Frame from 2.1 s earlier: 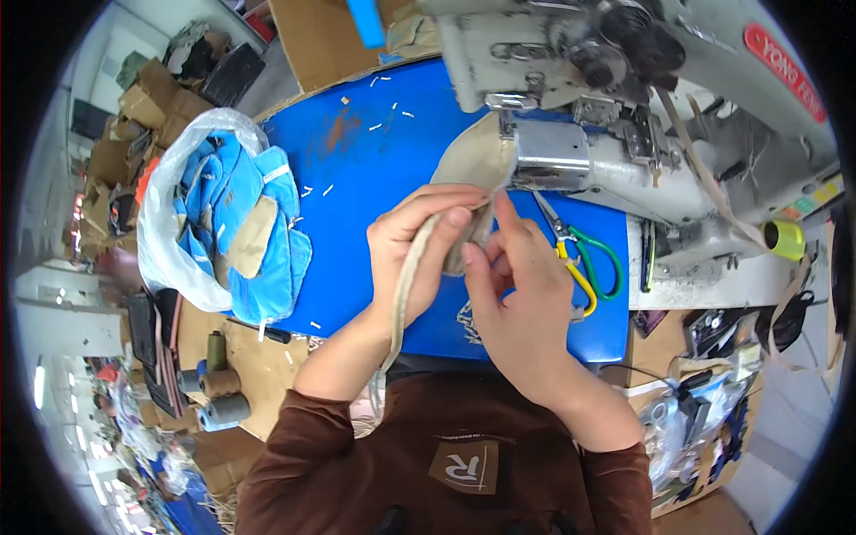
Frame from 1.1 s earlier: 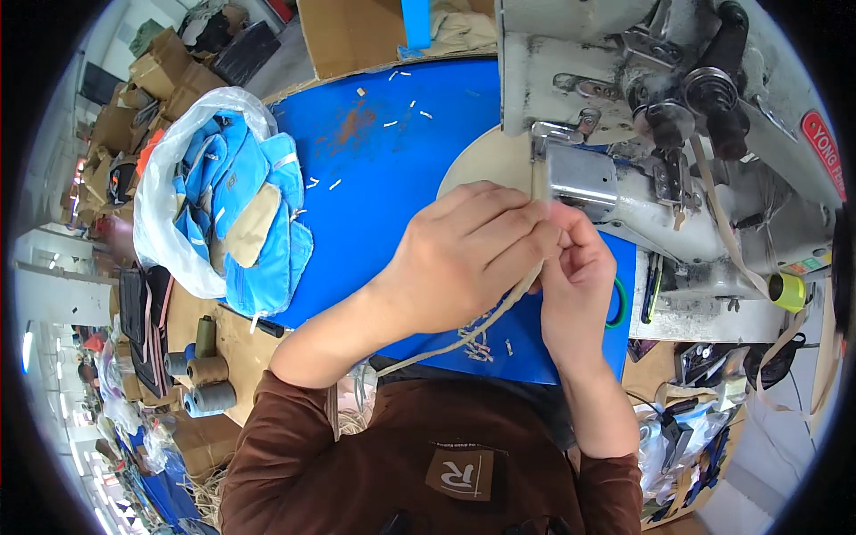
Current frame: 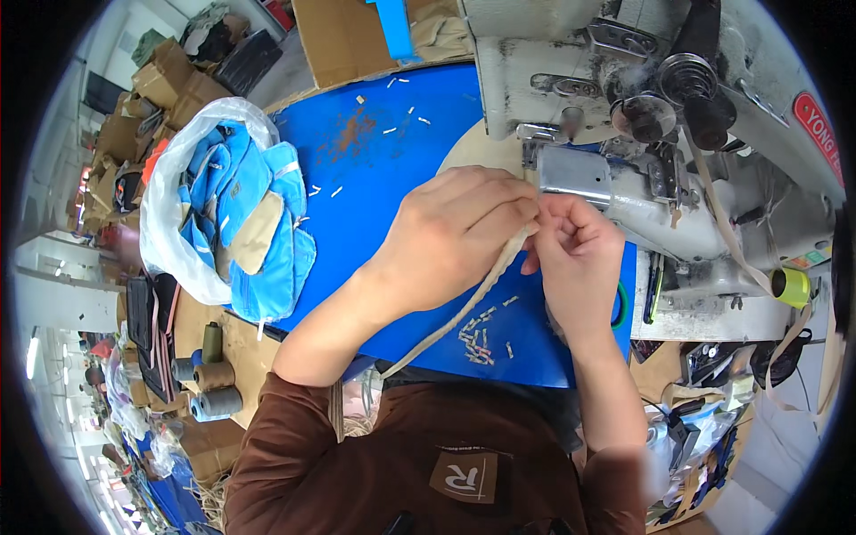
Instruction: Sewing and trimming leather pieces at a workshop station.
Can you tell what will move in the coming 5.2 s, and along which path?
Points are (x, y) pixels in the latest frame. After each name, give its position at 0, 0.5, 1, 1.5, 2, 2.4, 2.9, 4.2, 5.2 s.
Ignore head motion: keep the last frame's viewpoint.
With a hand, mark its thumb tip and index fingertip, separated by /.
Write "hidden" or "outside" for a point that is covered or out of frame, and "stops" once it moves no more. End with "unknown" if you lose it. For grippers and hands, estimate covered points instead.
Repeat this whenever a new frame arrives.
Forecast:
beige fabric panel with blue reverse: (487, 155) (490, 153) (492, 148) (500, 164) (491, 301) (501, 299) (503, 305) (499, 202) (508, 225)
long beige piping strip: (479, 294) (478, 288) (466, 287) (481, 302) (482, 290) (492, 287) (492, 298) (520, 250) (513, 270)
scissors with green and yellow handles: (619, 302) (619, 302) (619, 302) (619, 302) (619, 302) (619, 302) (619, 302) (598, 292) (617, 308)
left hand: (512, 230)/(532, 209) (509, 223)/(524, 207) (500, 221)/(521, 203) (507, 228)/(528, 210) (517, 220)/(531, 202) (525, 217)/(537, 197) (525, 236)/(531, 212) (528, 234)/(536, 258) (514, 272)/(520, 290)
right hand: (531, 211)/(524, 209) (504, 220)/(505, 224) (494, 222)/(502, 227) (522, 221)/(514, 228) (530, 210)/(520, 220) (534, 212)/(522, 220) (514, 263)/(529, 218) (609, 328)/(612, 290) (600, 342)/(629, 322)

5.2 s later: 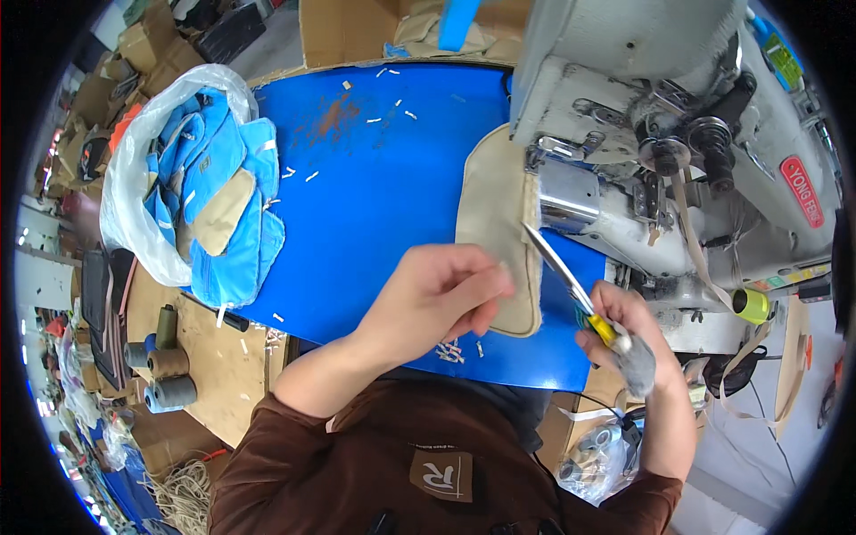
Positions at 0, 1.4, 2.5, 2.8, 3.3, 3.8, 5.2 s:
beige fabric panel with blue reverse: (499, 227) (507, 263) (509, 271) (510, 272) (506, 271) (511, 265) (507, 245)
long beige piping strip: (500, 272) (489, 216) (492, 217) (492, 217) (488, 226) (481, 225) (496, 199)
scissors with green and yellow handles: (590, 313) (553, 344) (556, 346) (558, 344) (551, 327) (620, 334) (611, 270)
left hand: (502, 274)/(505, 291) (526, 217)/(527, 233) (528, 216)/(526, 240) (530, 217)/(528, 240) (530, 225)/(525, 239) (529, 227)/(508, 224) (515, 198)/(508, 183)
right hand: (572, 344)/(600, 327) (582, 367)/(528, 368) (586, 360)/(530, 375) (586, 358)/(532, 369) (588, 325)/(520, 362) (650, 354)/(574, 350) (613, 315)/(645, 291)

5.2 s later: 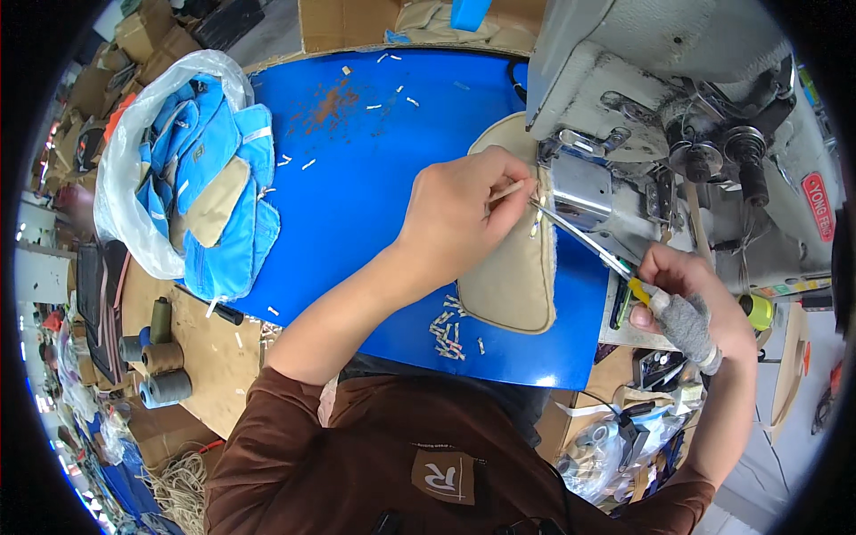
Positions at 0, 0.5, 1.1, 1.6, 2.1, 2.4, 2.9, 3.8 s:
beige fabric panel with blue reverse: (515, 241) (515, 252) (505, 215) (508, 249) (510, 264) (511, 257) stops
long beige piping strip: (504, 193) (508, 198) (473, 193) (487, 198) (496, 207) (385, 299) (500, 195) (395, 315)
scissors with green and yellow handles: (625, 273) (628, 259) (637, 315) (548, 328) stops
left hand: (524, 192)/(518, 176) (544, 229)/(533, 184) (515, 233)/(501, 176) (520, 208)/(511, 213) (518, 222)/(525, 200) (526, 216)/(545, 202) (530, 209)/(528, 200) (526, 211)/(515, 224)
right hand: (622, 317)/(654, 294) (626, 310)/(662, 275) (620, 355)/(655, 328) (531, 250)/(566, 200) (556, 253)/(557, 239) (553, 250)/(563, 236) (547, 235)/(554, 214) (537, 225)/(528, 225)

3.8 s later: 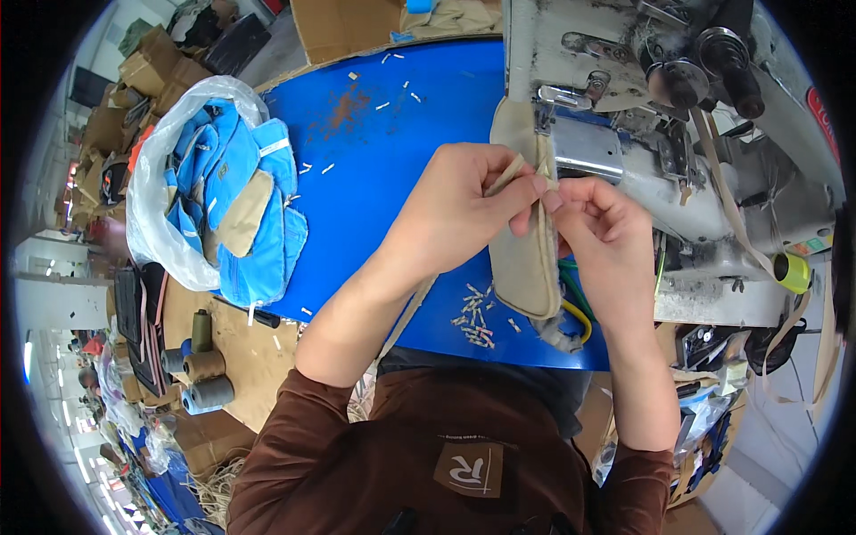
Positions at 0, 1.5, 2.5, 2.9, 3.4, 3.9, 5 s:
beige fabric panel with blue reverse: (523, 234) (519, 228) (518, 229) (521, 232) (509, 224) (509, 221) (439, 158)
long beige piping strip: (415, 301) (424, 286) (414, 288) (393, 309) (386, 301) (384, 300) (467, 484)
scissors with green and yellow handles: (571, 302) (571, 302) (571, 302) (571, 302) (571, 302) (571, 302) (545, 273)
left hand: (536, 185)/(527, 200) (531, 185)/(534, 192) (526, 190)/(526, 196) (521, 193)/(539, 177) (507, 193)/(544, 174) (508, 186)/(547, 155) outside/(432, 520)
right hand: (549, 197)/(541, 200) (549, 193)/(542, 206) (543, 198)/(538, 208) (543, 199)/(538, 205) (542, 197)/(540, 180) (539, 197)/(533, 177) (566, 312)/(579, 272)

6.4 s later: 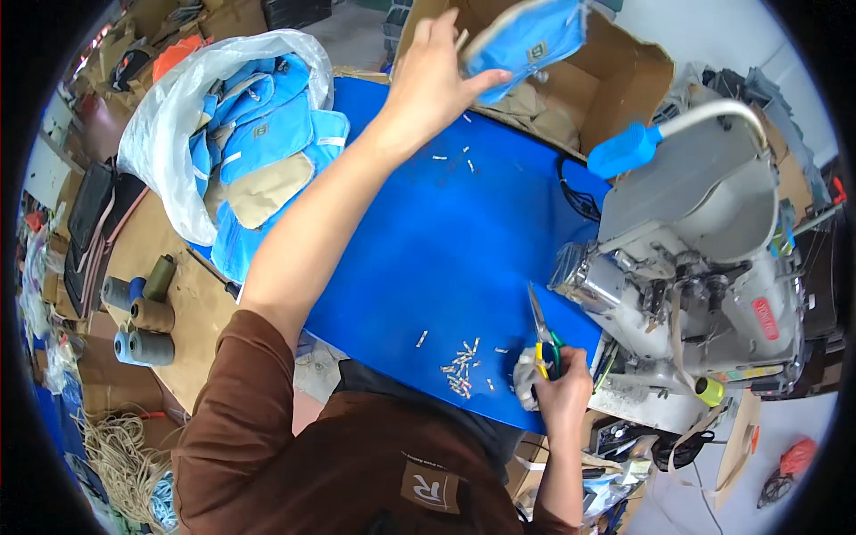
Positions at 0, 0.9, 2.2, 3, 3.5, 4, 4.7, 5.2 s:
long beige piping strip: (461, 40) (381, 386) (245, 409) (492, 446) (435, 412) (444, 412) (470, 415) (474, 408)
beige fabric panel: (269, 190) (269, 190) (269, 190) (269, 190) (269, 190) (408, 239) (430, 250) (454, 348)
left hand: (497, 74)/(465, 21) (612, 485)/(660, 377) unknown
right hand: (537, 367)/(563, 353) (550, 385)/(543, 362) (625, 389)/(599, 365) (537, 378)/(528, 378) (512, 352)/(504, 357) (527, 369)/(528, 368) (522, 389)/(526, 387) (528, 353)/(535, 347)

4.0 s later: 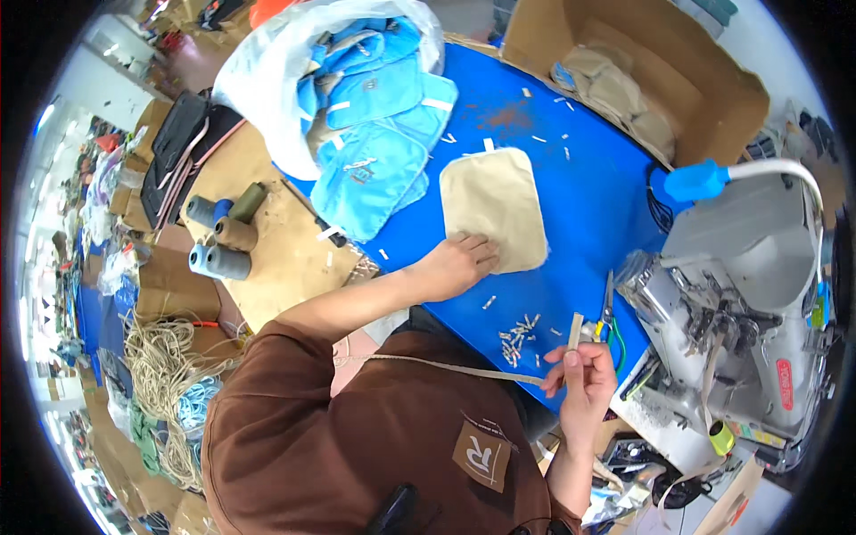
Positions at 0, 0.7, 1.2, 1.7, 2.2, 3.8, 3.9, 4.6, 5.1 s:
long beige piping strip: (488, 373) (510, 382) (515, 374) (541, 388) (549, 390) (559, 349) stops
beige fabric panel: (494, 209) (514, 223) (518, 317) (564, 342) (586, 346) (610, 287) (609, 288) (641, 275) (638, 275)
left hand: (484, 270)/(496, 254) (527, 210)/(527, 194) (538, 314)/(550, 289) (583, 313)/(589, 304) (585, 319)/(591, 308) (673, 246)/(703, 223) (675, 244)/(706, 216) (605, 309)/(633, 307) (606, 318)/(627, 312)
right hand: (571, 354)/(572, 353) (562, 371)/(565, 370) (575, 337)/(581, 334) (597, 353)/(607, 359) (602, 352)/(613, 351) (636, 283)/(621, 293) (636, 282)/(620, 293) (608, 317)/(607, 322) (611, 304)/(611, 301)

